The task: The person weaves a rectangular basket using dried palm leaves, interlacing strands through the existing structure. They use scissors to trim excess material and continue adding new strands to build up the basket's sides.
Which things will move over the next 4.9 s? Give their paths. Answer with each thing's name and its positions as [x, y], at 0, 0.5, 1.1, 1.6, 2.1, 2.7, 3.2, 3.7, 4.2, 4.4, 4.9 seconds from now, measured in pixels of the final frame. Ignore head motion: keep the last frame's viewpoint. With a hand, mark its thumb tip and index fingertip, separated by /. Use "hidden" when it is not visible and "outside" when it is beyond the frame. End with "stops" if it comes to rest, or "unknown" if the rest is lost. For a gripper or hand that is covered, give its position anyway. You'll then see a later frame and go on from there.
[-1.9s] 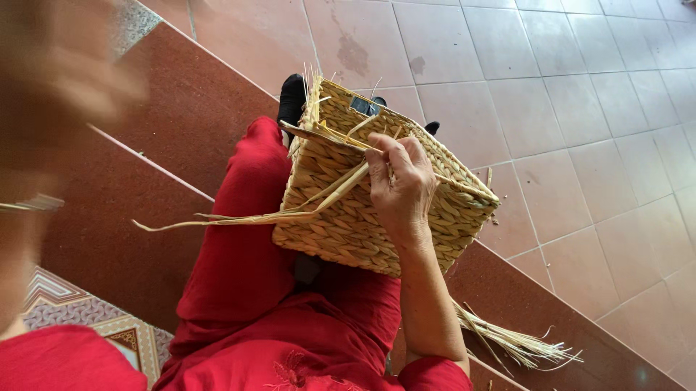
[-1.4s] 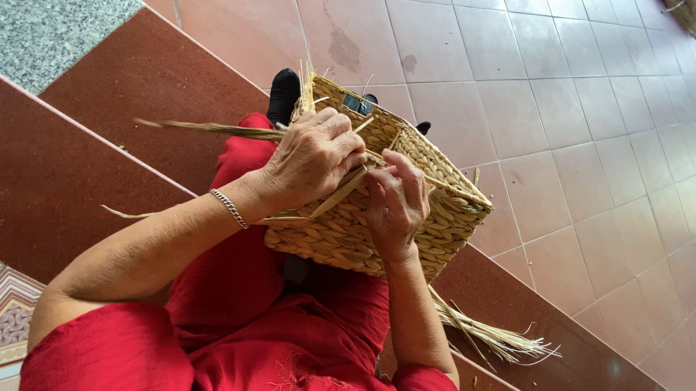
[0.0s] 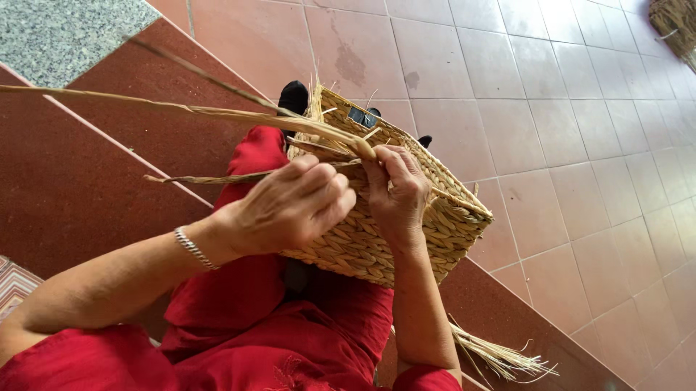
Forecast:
woven rectangular basket: [375, 195] [370, 200] [370, 195] [374, 186] [373, 190] [371, 187] [374, 184] stops
dried palm weaving strands: [239, 116] [235, 141] [267, 203] [241, 156] [226, 133] [199, 157] [256, 113] [339, 134] [346, 123] [351, 122] [385, 146]
left hand: [341, 187]/[348, 172] [348, 157]/[351, 152] [326, 140]/[334, 100] [307, 170]/[304, 174] [316, 169]/[311, 151] [295, 174]/[303, 145] [230, 42]/[217, 46] [320, 171]/[338, 138] [312, 142]/[319, 123] [319, 139]/[326, 126] [322, 126]/[332, 131]
right hand: [366, 156]/[370, 149] [368, 156]/[370, 146] [354, 166]/[355, 157] [359, 147]/[360, 149] [357, 139]/[360, 132] [338, 170]/[334, 149] [342, 158]/[342, 150] [354, 166]/[344, 157] [346, 170]/[343, 165] stops

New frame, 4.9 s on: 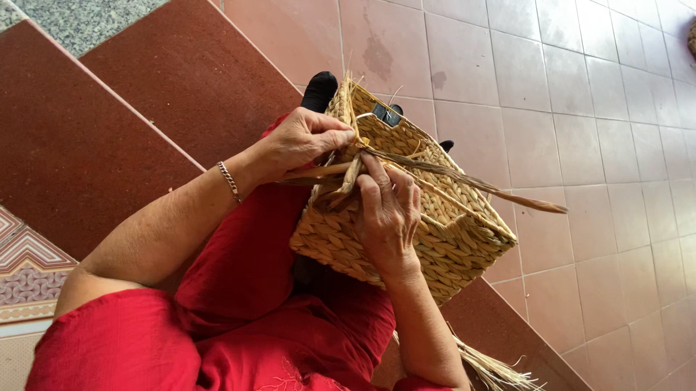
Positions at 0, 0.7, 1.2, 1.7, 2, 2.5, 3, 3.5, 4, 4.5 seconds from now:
woven rectangular basket: [394, 201] [392, 197] [393, 196] [391, 201] [391, 202] [391, 204] [390, 205] [393, 206] [397, 210] [399, 215]
dried palm weaving strands: [408, 165] [407, 166] [407, 167] [375, 174] [353, 150] [319, 113] [279, 98] [275, 82] [277, 105] [270, 104]
left hand: [346, 135]/[355, 141] [352, 139]/[354, 151] [353, 138]/[357, 149] [351, 140]/[349, 153] [322, 107]/[327, 118] [284, 44]/[290, 55] [224, 44]/[238, 59] [278, 77]/[273, 77] [337, 145]/[338, 153] [306, 126]/[307, 127]
right hand: [365, 188]/[363, 178] [362, 198]/[362, 174] [368, 204]/[364, 184] [378, 203]/[371, 187] [375, 204]/[377, 190] [365, 171]/[379, 169] [425, 188]/[439, 183] [407, 192]/[421, 159] [401, 198]/[415, 187] [402, 195]/[407, 195]

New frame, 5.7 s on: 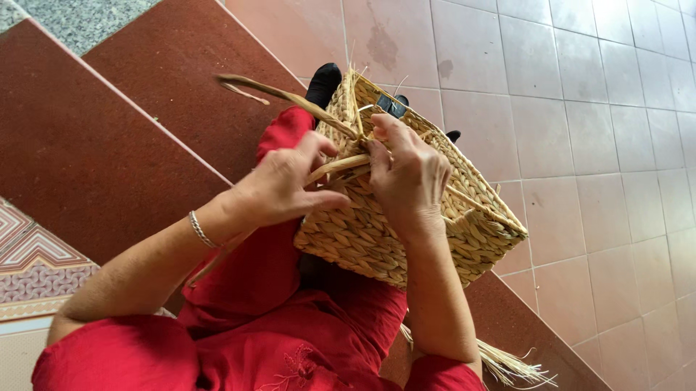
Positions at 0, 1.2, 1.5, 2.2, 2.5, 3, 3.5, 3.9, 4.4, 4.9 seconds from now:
woven rectangular basket: [397, 190] [398, 189] [397, 188] [394, 193] [413, 200] [396, 209] [381, 217] [418, 221] [428, 220] [423, 209]
dark metal scissors: hidden hidden hidden hidden hidden outside [369, 385] [384, 381] [457, 304] [435, 237]
dried palm weaving strands: [294, 100] [259, 127] [247, 139] [335, 135] hidden hidden hidden [300, 111] [302, 102] [302, 102]
left hand: [337, 189]/[328, 150] [342, 161]/[350, 130] [345, 155]/[350, 132] [348, 139]/[348, 140] [337, 143]/[344, 137] unknown
right hand: [374, 139]/[376, 119] [370, 141]/[373, 115] [370, 142]/[373, 114] [470, 193]/[472, 173] [482, 305]/[480, 296] outside outside/[377, 386] [377, 383]/[390, 378] [422, 306]/[468, 278] [409, 244]/[438, 214]

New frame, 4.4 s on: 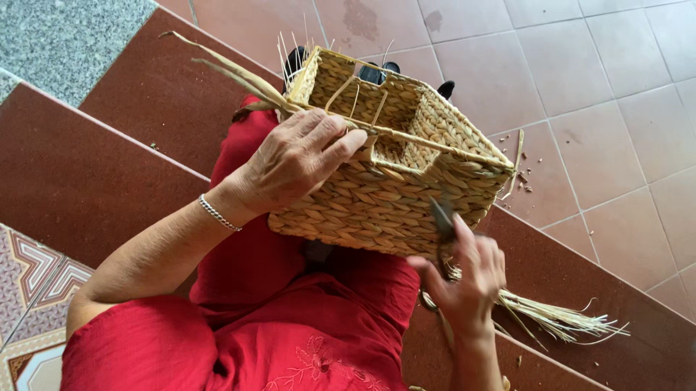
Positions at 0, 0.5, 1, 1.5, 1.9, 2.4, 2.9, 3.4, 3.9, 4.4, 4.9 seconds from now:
woven rectangular basket: [383, 157] [378, 148] [381, 149] [373, 144] [373, 145] [371, 144] [368, 149] [359, 143] [361, 147] [365, 146] [351, 143]
dark metal scissors: [448, 250] [402, 177] [398, 175] [393, 169] [388, 169] [378, 169] [407, 159] [401, 146] [408, 145] [522, 252] [413, 350]
dried palm weaving strands: [239, 76] [239, 76] [239, 76] [239, 76] [239, 76] [239, 76] [233, 66] [236, 65] [237, 66] [235, 64] [219, 53]
left hand: [341, 153]/[358, 128] [351, 131]/[349, 126] [349, 131]/[347, 127] [337, 134]/[343, 113] [339, 134]/[341, 126] [331, 146]/[322, 147] [301, 117]/[294, 100] [301, 119]/[295, 100] [301, 118]/[295, 103] [298, 123]/[292, 90] [278, 100]/[281, 86]
right hand: [410, 260]/[459, 220] [382, 195]/[400, 151] [378, 187]/[402, 145] [379, 187]/[400, 145] [375, 186]/[389, 145] [365, 186]/[383, 145] [396, 189]/[417, 135] [403, 186]/[415, 126] [411, 184]/[428, 144] [514, 259]/[515, 238] [435, 299]/[444, 285]

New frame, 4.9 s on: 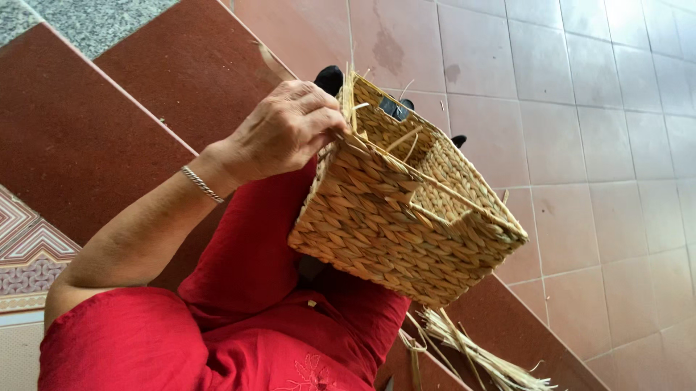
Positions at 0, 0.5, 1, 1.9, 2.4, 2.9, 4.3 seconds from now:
woven rectangular basket: [394, 195] [387, 189] [381, 193] [376, 157] [338, 150] [340, 171] [348, 174]
dried palm weaving strands: [283, 74] [246, 81] [255, 79] [401, 127] [381, 219] [392, 258] [402, 270]
left hand: [336, 137]/[343, 127] [344, 136]/[346, 129] [345, 120]/[343, 98] [290, 67]/[266, 70] [267, 118]/[226, 86] [293, 155]/[300, 140] [436, 221]/[455, 209]
right hand: [413, 345]/[424, 333] [420, 290]/[426, 283] [346, 119]/[358, 119] [570, 139]/[561, 146] [485, 188]/[483, 184] [461, 221]/[463, 210] [457, 217]/[459, 211]

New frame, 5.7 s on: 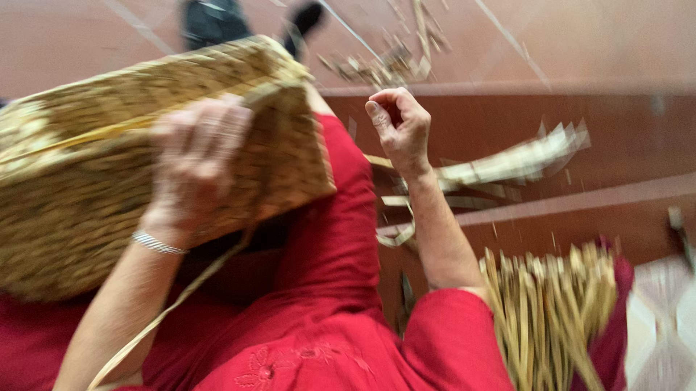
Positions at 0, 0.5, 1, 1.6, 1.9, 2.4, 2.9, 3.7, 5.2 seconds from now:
woven rectangular basket: [152, 163] [203, 159] [240, 157] [201, 181] [147, 177] [143, 163] [114, 164] [120, 154] [116, 156]
dried palm weaving strands: [234, 248] [252, 241] [264, 237] [290, 291] [228, 170] [228, 170] [269, 152] [279, 153] [255, 130]
single dried palm leaf strand: hidden hidden [509, 325] [451, 227] [346, 200] outside [110, 178] [118, 154] [123, 127]
right hand: [371, 105]/[376, 103] [508, 265]/[510, 263] [500, 267]/[505, 267] [453, 203]/[450, 197] [339, 174]/[344, 164] [327, 70]/[322, 59] [296, 66]/[300, 59] [293, 53]/[297, 37] [277, 68]/[272, 63]

